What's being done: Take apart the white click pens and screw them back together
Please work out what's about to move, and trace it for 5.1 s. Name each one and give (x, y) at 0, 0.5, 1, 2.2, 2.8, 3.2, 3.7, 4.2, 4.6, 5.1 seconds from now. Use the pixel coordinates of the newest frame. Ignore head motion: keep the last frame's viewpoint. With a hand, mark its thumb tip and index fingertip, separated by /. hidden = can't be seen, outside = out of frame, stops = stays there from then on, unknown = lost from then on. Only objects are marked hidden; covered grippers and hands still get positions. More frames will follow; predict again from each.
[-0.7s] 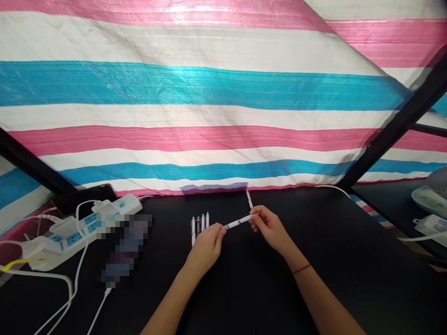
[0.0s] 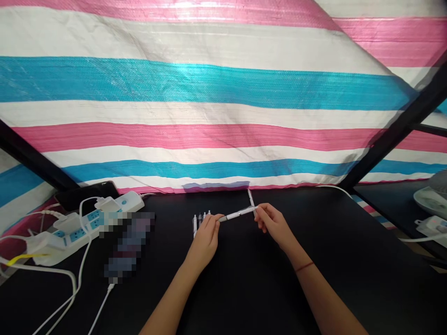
white click pen with grey grip: (237, 214) (237, 216) (237, 216) (238, 215) (237, 213) (252, 202) (251, 202) (250, 204) (249, 209) (237, 213)
left hand: (218, 223)/(226, 217) (218, 223)/(225, 215) (218, 222)/(225, 215) (217, 221)/(224, 215) (214, 219)/(219, 213) (209, 214)/(209, 211) (206, 213)/(206, 208) (205, 212)/(206, 211) (207, 212)/(207, 211) (219, 219)/(218, 216)
right hand: (257, 208)/(256, 213) (257, 210)/(256, 209) (259, 207)/(259, 214) (260, 207)/(264, 221) (258, 209)/(258, 216) (271, 202)/(271, 204) (271, 204)/(270, 202) (270, 202)/(268, 203) (269, 202)/(267, 201) (262, 206)/(260, 204)

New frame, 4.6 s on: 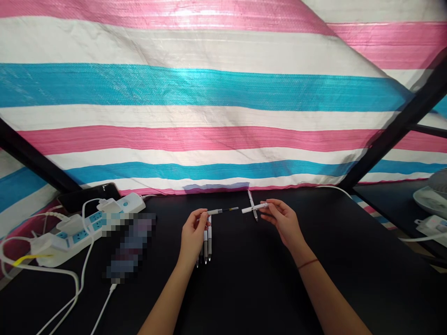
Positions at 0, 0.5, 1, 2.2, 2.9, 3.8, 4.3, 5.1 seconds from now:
white click pen with grey grip: (249, 209) (237, 213) (236, 214) (234, 213) (237, 216) (251, 234) stops
left hand: (207, 213)/(207, 211) (219, 219)/(219, 216) (218, 219)/(217, 215) (215, 217)/(214, 213) (219, 219)/(219, 218) (254, 249)/(259, 238) (251, 244)/(254, 238) (252, 245)/(255, 242)
right hand: (269, 203)/(267, 202) (262, 206)/(260, 205) (260, 206)/(260, 217) (260, 210)/(257, 208) (256, 217)/(253, 212) (250, 218)/(250, 208) (249, 218)/(248, 206) (247, 223)/(248, 208)

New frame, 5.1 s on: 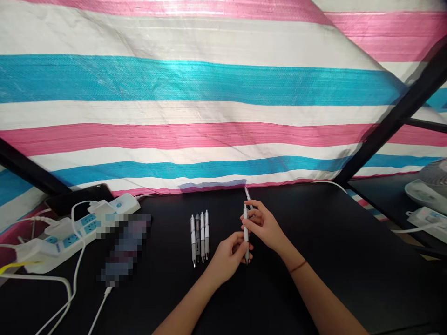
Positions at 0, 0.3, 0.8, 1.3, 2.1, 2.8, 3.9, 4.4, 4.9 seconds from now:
white click pen with grey grip: (246, 234) (246, 234) (246, 236) (247, 236) (248, 235) (248, 234) (243, 228) (227, 214) (253, 201)
left hand: (250, 243)/(253, 239) (249, 242)/(252, 239) (250, 242)/(252, 240) (251, 242)/(253, 240) (250, 242)/(253, 235) (250, 242)/(252, 235) (243, 237)/(246, 230) (234, 228)/(233, 221) (232, 228)/(229, 216)
right hand: (244, 221)/(245, 206) (245, 220)/(245, 206) (245, 221)/(243, 209) (246, 221)/(243, 210) (247, 219)/(246, 209) (248, 217)/(246, 207) (244, 220)/(244, 200) (237, 232)/(234, 217) (257, 212)/(257, 217)

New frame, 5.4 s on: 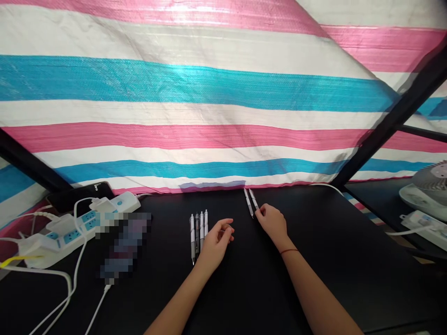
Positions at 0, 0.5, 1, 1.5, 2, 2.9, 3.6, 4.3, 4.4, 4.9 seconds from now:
white click pen with grey grip: (206, 226) (206, 226) (206, 226) (223, 225) (236, 221) (231, 216) stops
left hand: (231, 228)/(233, 222) (236, 232)/(239, 227) (212, 227)/(207, 227) (220, 229)/(222, 225) (227, 229)/(231, 229) (218, 220)/(221, 214) stops
right hand: (259, 210)/(261, 216) (255, 208)/(257, 214) (260, 208)/(258, 211) (248, 214)/(246, 212) (249, 209)/(247, 214) (254, 205)/(259, 216) (257, 204)/(258, 215) (256, 205)/(259, 216) (255, 206)/(259, 219) (254, 206)/(256, 215)

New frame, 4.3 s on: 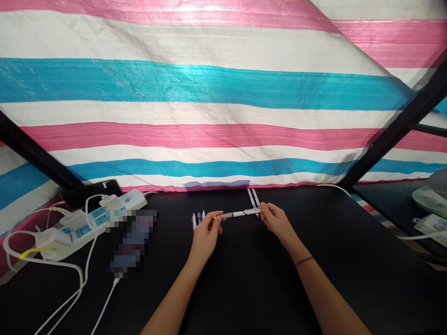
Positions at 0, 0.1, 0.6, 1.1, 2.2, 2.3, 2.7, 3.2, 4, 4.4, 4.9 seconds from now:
white click pen with grey grip: (237, 214) (237, 215) (238, 215) (237, 212) (248, 197) (248, 200) (251, 198) (245, 202) (237, 211) stops
left hand: (221, 217)/(223, 214) (221, 217)/(223, 214) (220, 216)/(223, 213) (219, 216)/(221, 213) (212, 212)/(212, 209) (211, 212)/(212, 209) (211, 212)/(212, 208) (214, 214)/(215, 210) (221, 217)/(222, 212) stops
right hand: (261, 204)/(263, 216) (259, 206)/(264, 219) (259, 206)/(261, 215) (260, 204)/(259, 209) (265, 203)/(265, 202) (266, 202)/(264, 203) (270, 200)/(268, 201) (267, 202)/(265, 202) (260, 206)/(257, 206) (262, 204)/(259, 209) (259, 208)/(258, 210)

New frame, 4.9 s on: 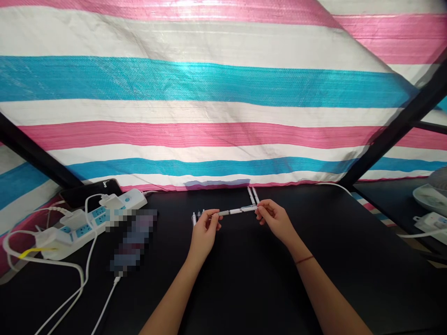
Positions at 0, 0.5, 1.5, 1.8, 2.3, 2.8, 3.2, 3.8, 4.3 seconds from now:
white click pen with grey grip: (236, 211) (236, 211) (240, 216) (248, 221) (250, 224) (249, 230) (249, 232) stops
left hand: (219, 214)/(220, 212) (218, 214)/(219, 212) (226, 219)/(227, 223) (243, 235)/(244, 233) (248, 245)/(250, 231) (253, 245)/(254, 238) (253, 244)/(252, 241) stops
right hand: (258, 207)/(258, 209) (259, 206)/(258, 211) (259, 207)/(256, 207) (258, 207)/(258, 200) (250, 213)/(253, 198) (249, 215)/(251, 206) (246, 217)/(248, 206) (246, 218)/(247, 204) (245, 218)/(246, 207)

